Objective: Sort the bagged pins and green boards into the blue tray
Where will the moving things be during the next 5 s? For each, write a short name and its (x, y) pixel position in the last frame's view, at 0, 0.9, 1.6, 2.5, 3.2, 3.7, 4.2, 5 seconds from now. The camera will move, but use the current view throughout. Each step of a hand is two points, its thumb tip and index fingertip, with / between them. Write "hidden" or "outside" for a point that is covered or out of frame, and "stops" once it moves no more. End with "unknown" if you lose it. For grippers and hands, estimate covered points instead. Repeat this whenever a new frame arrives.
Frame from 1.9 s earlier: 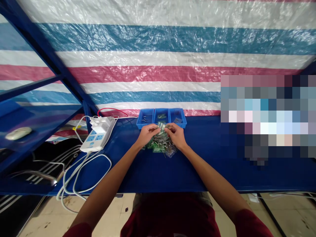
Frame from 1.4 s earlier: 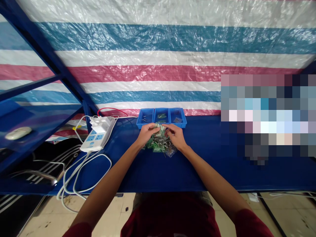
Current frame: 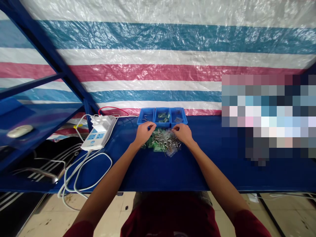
small clear plastic bag: hidden hidden hidden hidden hidden (169, 129) (164, 129) (162, 130)
left hand: (156, 126)/(156, 128) (163, 130)/(163, 129) (163, 130)/(161, 129) (159, 127)/(159, 129) (156, 124)/(156, 128) (158, 126)/(159, 126) (163, 129)/(162, 125) (162, 128)/(159, 127)
right hand: (173, 130)/(173, 131) (166, 128)/(167, 129) (167, 126)/(165, 128) (163, 133)/(163, 135) (174, 130)/(175, 131) (172, 125)/(171, 126) (167, 127)/(167, 128) (165, 130)/(162, 131)

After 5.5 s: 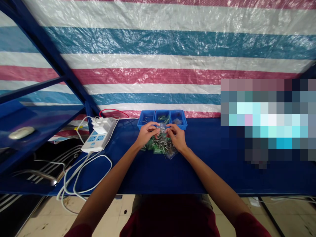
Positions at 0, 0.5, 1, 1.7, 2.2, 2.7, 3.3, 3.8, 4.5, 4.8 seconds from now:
small clear plastic bag: (162, 129) (163, 133) (175, 127) hidden hidden hidden hidden hidden hidden hidden
small clear plastic bag: hidden hidden hidden (167, 132) (164, 129) (162, 132) (163, 132) (168, 132) (172, 131) (175, 126)
left hand: (161, 130)/(159, 127) (156, 124)/(157, 127) (156, 126)/(156, 129) (161, 131)/(161, 130) (162, 130)/(160, 132) (161, 130)/(160, 134) (160, 128)/(159, 133) (156, 125)/(155, 130) (158, 128)/(158, 132) (161, 134)/(162, 128)
right hand: (168, 129)/(165, 126) (165, 132)/(165, 134) (175, 126)/(174, 126) (169, 129)/(170, 131) (168, 129)/(167, 129) (165, 133)/(160, 131) (166, 130)/(167, 132) (166, 129)/(167, 128) (172, 132)/(171, 132) (176, 125)/(174, 124)

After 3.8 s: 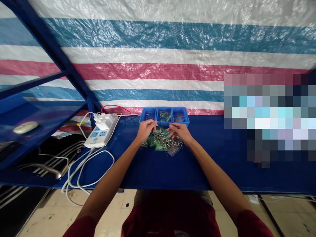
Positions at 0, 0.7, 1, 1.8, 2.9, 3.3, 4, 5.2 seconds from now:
pile of bagged pins and green boards: (163, 140) (163, 140) (163, 140) (163, 140) (163, 137) (165, 136) (163, 130) (165, 132)
small clear plastic bag: (170, 129) (174, 128) (176, 123) (172, 112) (179, 116) stops
left hand: (158, 122)/(157, 127) (160, 125)/(159, 129) (163, 131)/(164, 125) (161, 131)/(162, 131) (162, 145)/(163, 131) (162, 142)/(161, 128) stops
right hand: (169, 126)/(169, 124) (174, 129)/(173, 129) (178, 122)/(176, 121) (173, 110)/(172, 113) (167, 145)/(169, 130) (169, 141)/(170, 129) (164, 153)/(167, 134) (167, 147)/(168, 131)

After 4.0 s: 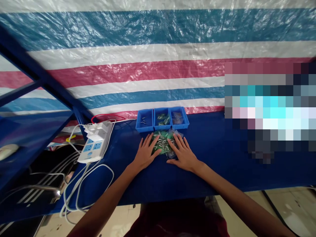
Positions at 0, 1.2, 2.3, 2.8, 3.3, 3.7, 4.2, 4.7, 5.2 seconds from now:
pile of bagged pins and green boards: (164, 143) (168, 146) (171, 157) stops
small clear plastic bag: hidden hidden hidden hidden (173, 130) (170, 127) (170, 129) (167, 128) (169, 130)
left hand: (160, 149)/(159, 135) (162, 150)/(160, 136) (169, 156)/(172, 142) (169, 155)/(171, 142) (170, 156)/(173, 147) (169, 154)/(172, 146) (169, 130)/(168, 129) (166, 130)/(165, 131) (168, 132)/(167, 131)
right hand: (167, 161)/(168, 139) (169, 153)/(168, 136) (171, 135)/(173, 133) (174, 133)/(176, 132) (175, 130)/(174, 130) (173, 126)/(172, 127) (173, 126)/(173, 127) (170, 130)/(171, 131) (171, 130)/(171, 131)

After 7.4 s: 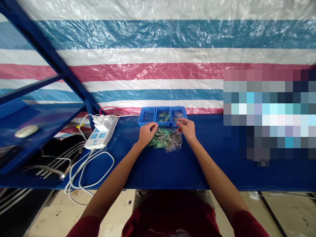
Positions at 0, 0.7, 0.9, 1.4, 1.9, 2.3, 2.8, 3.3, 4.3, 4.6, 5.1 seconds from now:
small clear plastic bag: (175, 123) (178, 117) (178, 117) hidden hidden hidden hidden hidden hidden hidden hidden
right hand: (177, 122)/(176, 121) (166, 132)/(169, 130) (165, 133)/(168, 130) (166, 132)/(167, 132) (170, 130)/(169, 131) (170, 130)/(169, 131) (169, 129)/(168, 131) (165, 129)/(164, 130) (165, 125)/(165, 131) (171, 122)/(170, 130) (165, 128)/(163, 129)

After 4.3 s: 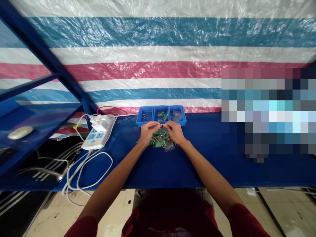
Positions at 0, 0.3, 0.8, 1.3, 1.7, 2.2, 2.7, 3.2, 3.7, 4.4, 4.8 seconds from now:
small metal pins: (161, 125) (159, 126) (160, 126) (161, 126) (161, 126) (161, 126) (161, 126) (161, 127) (161, 126) (146, 116) (146, 116)
left hand: (160, 125)/(159, 124) (159, 124)/(159, 125) (160, 126)/(158, 124) (161, 127)/(160, 126) (159, 125)/(161, 126) (159, 125)/(159, 125) (161, 127)/(161, 127) (162, 128)/(162, 128) (160, 127)/(159, 126) (147, 116)/(145, 113) (159, 131)/(158, 131)
right hand: (163, 124)/(163, 130) (169, 121)/(168, 129) (163, 128)/(162, 128) (165, 126)/(163, 128) (165, 126)/(163, 128) (165, 125)/(164, 130) (164, 126)/(164, 130) (168, 123)/(167, 129) (165, 126)/(163, 129) (166, 124)/(166, 131) (166, 128)/(165, 130)

